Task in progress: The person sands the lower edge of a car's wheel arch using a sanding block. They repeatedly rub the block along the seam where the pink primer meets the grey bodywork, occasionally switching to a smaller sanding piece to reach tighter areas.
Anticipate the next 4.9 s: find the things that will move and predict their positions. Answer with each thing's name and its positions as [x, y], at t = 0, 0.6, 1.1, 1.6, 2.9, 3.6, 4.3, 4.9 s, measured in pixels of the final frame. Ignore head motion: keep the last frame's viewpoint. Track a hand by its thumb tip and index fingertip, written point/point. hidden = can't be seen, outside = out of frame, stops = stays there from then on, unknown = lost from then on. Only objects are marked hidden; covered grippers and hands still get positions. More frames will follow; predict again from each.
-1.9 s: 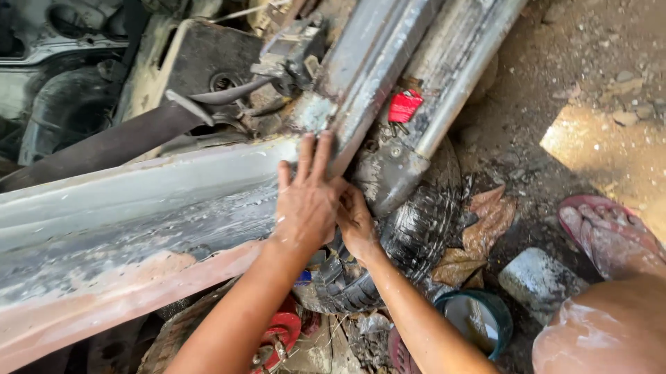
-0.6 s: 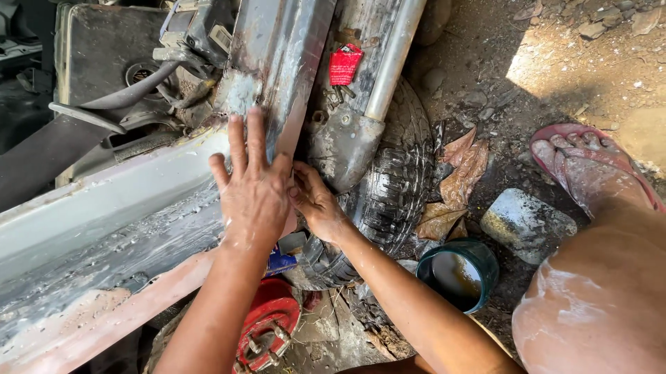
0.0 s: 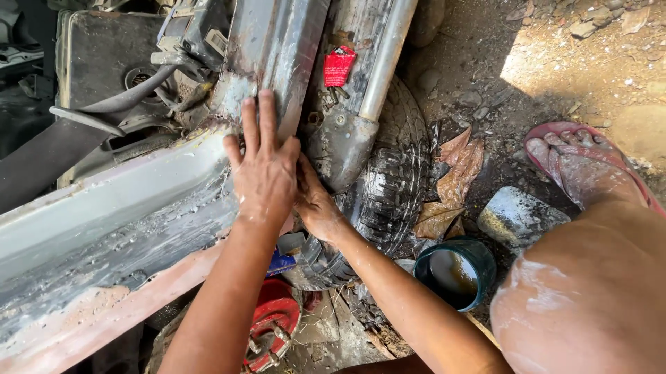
left hand: [282, 156]/[283, 155] [269, 172]/[266, 173] [261, 186]/[263, 184] [281, 166]/[281, 163] [282, 164]/[282, 166] [277, 176]/[276, 165] [273, 173]/[272, 178] [280, 157]/[282, 157]
right hand: [281, 191]/[295, 150] [277, 205]/[292, 155] [285, 200]/[283, 151] [302, 147]/[291, 135] [307, 151]/[295, 133] [306, 153]/[298, 135] stops

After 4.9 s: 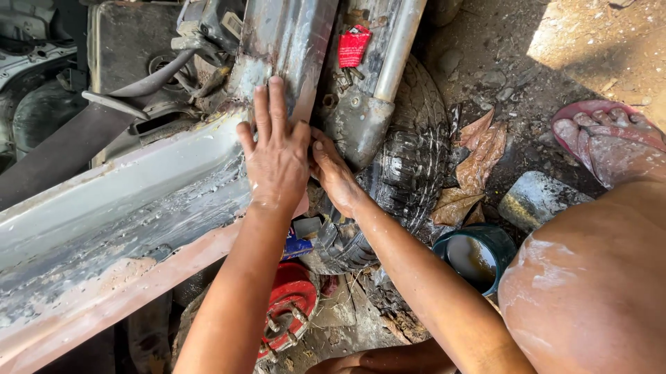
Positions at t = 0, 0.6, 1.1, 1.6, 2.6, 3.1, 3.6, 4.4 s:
left hand: [290, 142]/[292, 142] [283, 160]/[284, 157] [278, 165]/[282, 164] [277, 159]/[281, 161] [265, 155]/[255, 151] [281, 154]/[284, 154] [280, 157]/[286, 156] [292, 154]/[298, 154]
right hand: [310, 137]/[308, 121] [307, 142]/[307, 122] [304, 158]/[306, 123] [304, 162]/[306, 125] [303, 160]/[308, 128] [299, 166]/[304, 130] [300, 163]/[305, 129] [303, 159]/[307, 129]

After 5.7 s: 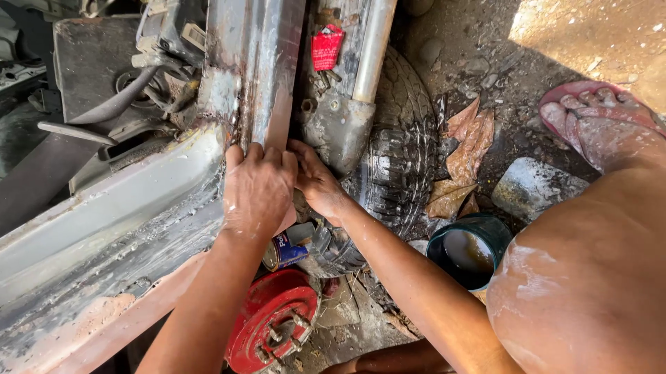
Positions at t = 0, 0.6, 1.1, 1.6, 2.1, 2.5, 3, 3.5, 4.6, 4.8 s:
small piece of sandpaper: hidden hidden hidden hidden [237, 155] [279, 179] hidden hidden hidden hidden
left hand: [272, 170]/[279, 164] [264, 180]/[272, 179] [271, 170]/[275, 171] [267, 175]/[274, 179] [248, 163]/[232, 166] [269, 175]/[268, 175] [270, 164]/[275, 164] [273, 176]/[277, 176] [275, 165]/[277, 164] [280, 175]/[278, 171]

